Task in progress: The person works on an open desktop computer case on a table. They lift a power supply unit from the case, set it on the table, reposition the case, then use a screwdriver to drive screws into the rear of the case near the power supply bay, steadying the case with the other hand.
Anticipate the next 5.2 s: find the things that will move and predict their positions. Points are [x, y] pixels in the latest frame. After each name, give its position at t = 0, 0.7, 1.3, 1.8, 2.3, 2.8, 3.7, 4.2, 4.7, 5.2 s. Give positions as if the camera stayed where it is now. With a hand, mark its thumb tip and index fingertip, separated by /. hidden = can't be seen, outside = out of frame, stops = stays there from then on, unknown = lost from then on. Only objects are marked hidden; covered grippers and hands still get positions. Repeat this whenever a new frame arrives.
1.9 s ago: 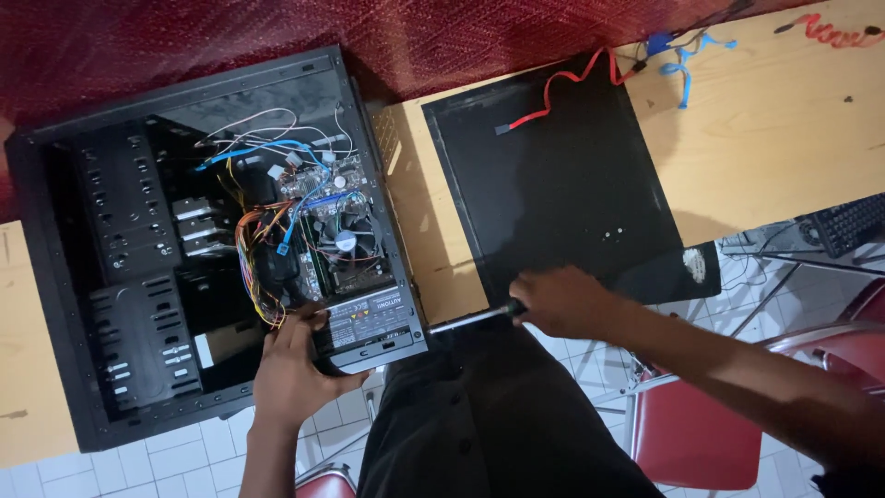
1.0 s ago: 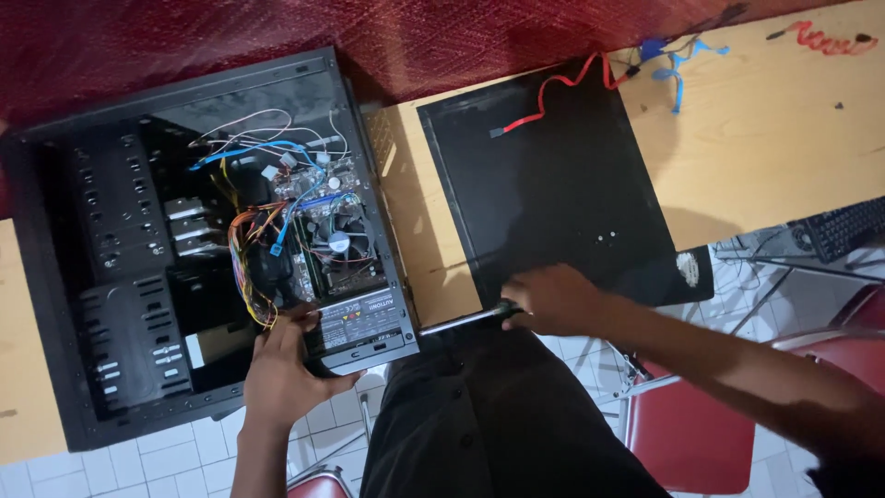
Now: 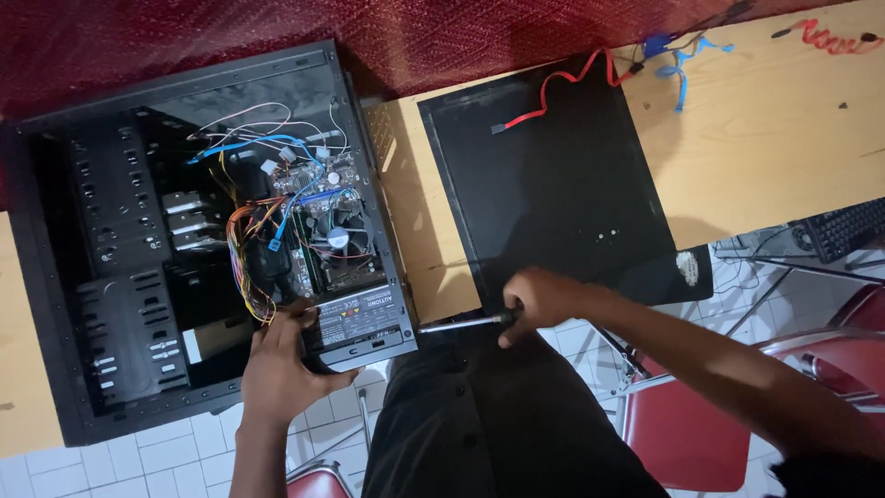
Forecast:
screwdriver with green and black handle: [501, 320] [501, 311] [497, 307] [493, 306] [735, 209] [627, 270] [621, 225] [613, 213] [531, 273] [480, 301]
left hand: [355, 370]/[312, 318] [354, 369]/[312, 318] [356, 369]/[313, 316] [354, 368]/[311, 317] [355, 366]/[314, 312] [351, 364]/[308, 313] [347, 370]/[309, 313] [351, 373]/[309, 312] [418, 359]/[418, 332] [415, 351]/[435, 327]
right hand: [502, 346]/[525, 316] [522, 346]/[520, 320] [501, 321]/[503, 297] [496, 310]/[522, 308] [692, 226]/[716, 228] [601, 270]/[602, 274] [604, 228]/[614, 242] [603, 224]/[614, 230] [504, 307]/[514, 297] [477, 339]/[462, 317]

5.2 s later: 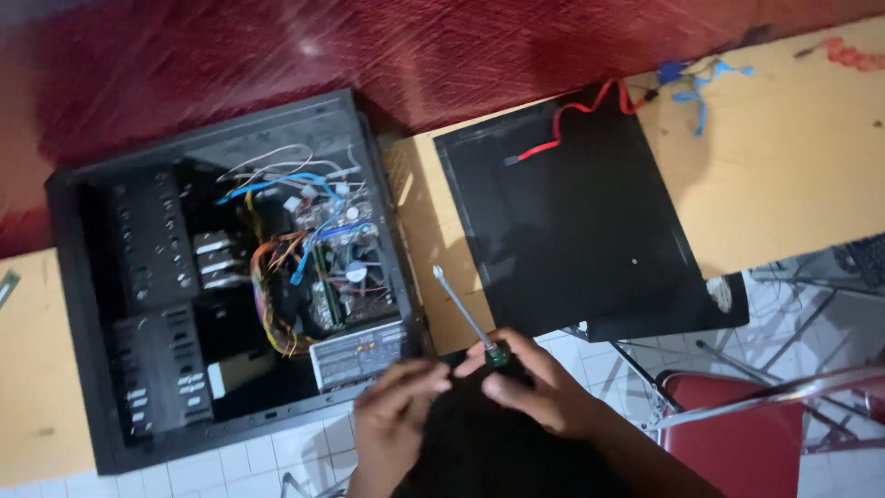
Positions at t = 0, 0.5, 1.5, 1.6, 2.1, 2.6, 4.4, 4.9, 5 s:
screwdriver with green and black handle: [489, 346] [490, 390] [512, 399] [512, 401] [547, 337] [536, 311] [496, 294] stops
small silver screw: hidden [389, 367] [421, 388] [417, 391] [469, 311] [443, 338] [412, 342] hidden hidden
left hand: [427, 394]/[445, 371] [378, 381]/[365, 359] [411, 396]/[406, 370] [412, 399]/[405, 372] [417, 417]/[360, 336] [419, 396]/[386, 315] [419, 388]/[375, 342] [420, 401]/[398, 322] [421, 403]/[395, 323]
right hand: [486, 386]/[472, 361] [499, 403]/[482, 370] [529, 416]/[514, 386] [528, 413]/[511, 389] [558, 350]/[540, 337] [548, 316]/[531, 301] [518, 294]/[504, 281] [516, 311]/[505, 281] [520, 307]/[510, 281]

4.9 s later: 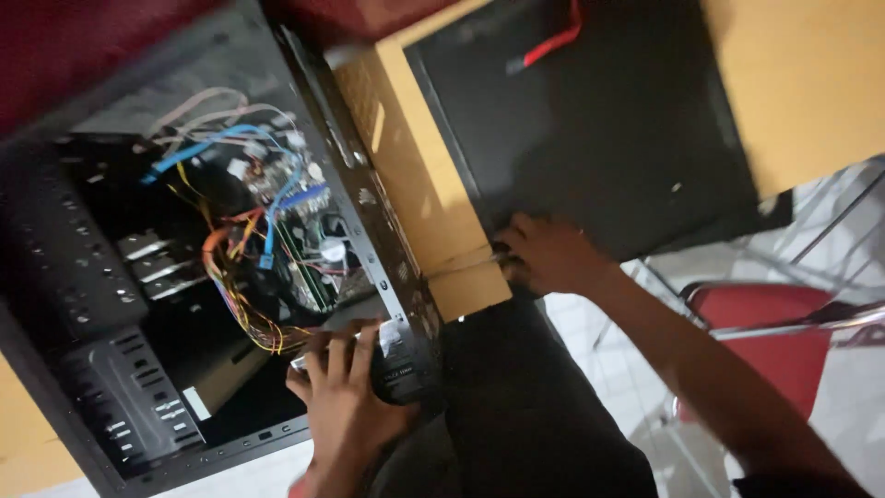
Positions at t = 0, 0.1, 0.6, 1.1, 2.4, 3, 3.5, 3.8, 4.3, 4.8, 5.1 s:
left hand: [414, 402]/[375, 322] [416, 401]/[374, 322] [425, 396]/[371, 319] [424, 391]/[370, 320] [430, 392]/[371, 321] stops
right hand: [517, 274]/[503, 240] [522, 269]/[508, 241] [518, 252]/[504, 237] [524, 262]/[506, 245] [517, 258]/[512, 245] [512, 255]/[506, 240] [513, 255]/[505, 238] [517, 266]/[507, 238] [507, 255]/[508, 248] [517, 255]/[505, 236] [511, 275]/[502, 242]

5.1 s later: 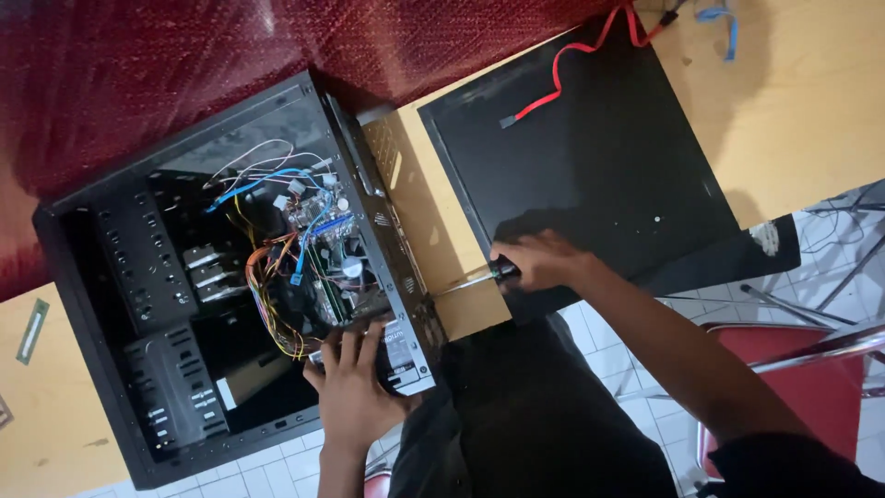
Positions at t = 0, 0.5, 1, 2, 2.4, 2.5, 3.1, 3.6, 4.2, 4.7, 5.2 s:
right hand: [504, 289]/[498, 261] [503, 275]/[504, 267] [512, 285]/[509, 269] [502, 268]/[504, 263] [514, 281]/[504, 261] [514, 276]/[504, 260] [511, 280]/[503, 263] [506, 267]/[495, 254] [491, 287]/[510, 277] [506, 253]/[505, 262] [479, 292]/[515, 273]

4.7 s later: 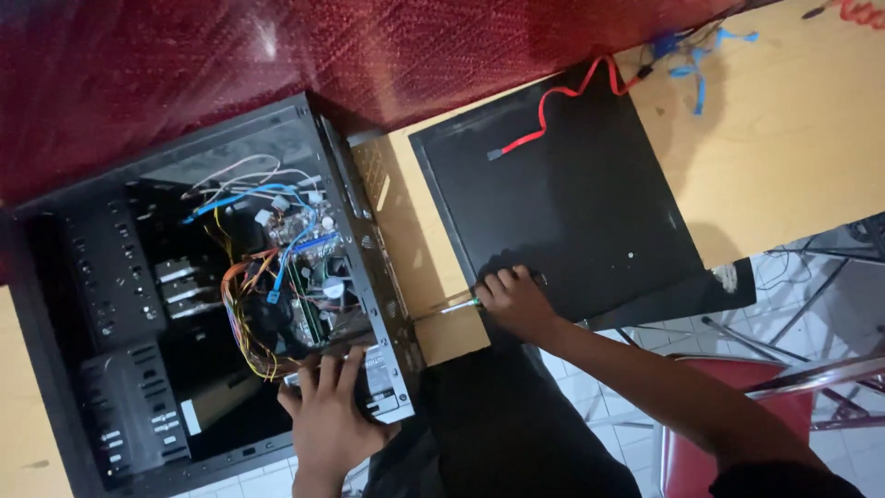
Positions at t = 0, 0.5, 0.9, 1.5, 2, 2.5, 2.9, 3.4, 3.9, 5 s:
right hand: [490, 284]/[489, 292] [462, 321]/[498, 303] [481, 312]/[485, 291] [457, 325]/[492, 299] [451, 312]/[498, 305] [463, 315]/[485, 297] [471, 315]/[482, 296] [470, 313]/[481, 295] [463, 310]/[480, 285] [463, 318]/[476, 290]

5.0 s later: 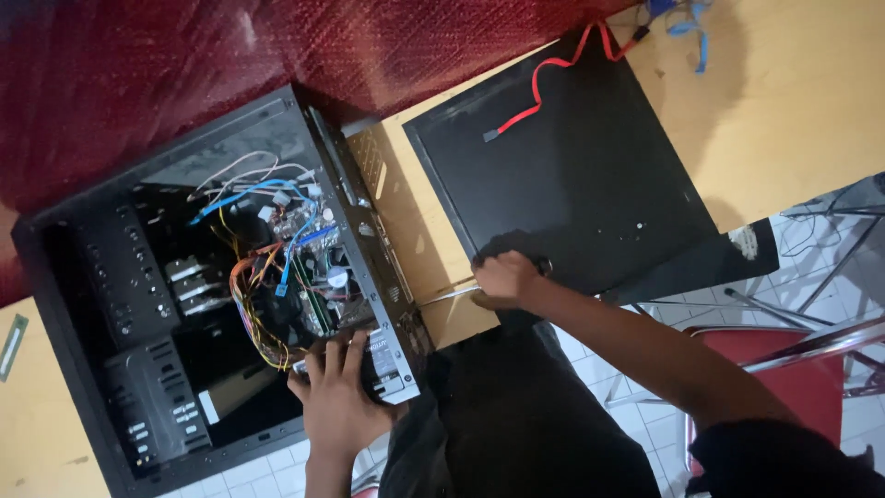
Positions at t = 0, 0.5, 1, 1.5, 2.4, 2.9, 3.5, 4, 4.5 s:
screwdriver with green and black handle: [480, 286] [476, 286] [478, 283] [479, 286] [481, 286] [480, 284] [660, 207] [625, 205] [495, 385]
left hand: [413, 398]/[361, 332] [411, 400]/[360, 331] [415, 400]/[363, 330] [416, 401]/[363, 331] [416, 397]/[363, 331] [409, 400]/[362, 331] [398, 397]/[354, 327] [398, 397]/[350, 325] [456, 358]/[451, 358]
right hand: [466, 297]/[479, 270] [454, 288]/[480, 291] [453, 297]/[467, 285] [460, 289]/[464, 280] [470, 294]/[459, 290] [474, 288]/[473, 295] [646, 218]/[642, 215] [599, 216]/[596, 224] [444, 417]/[436, 364]

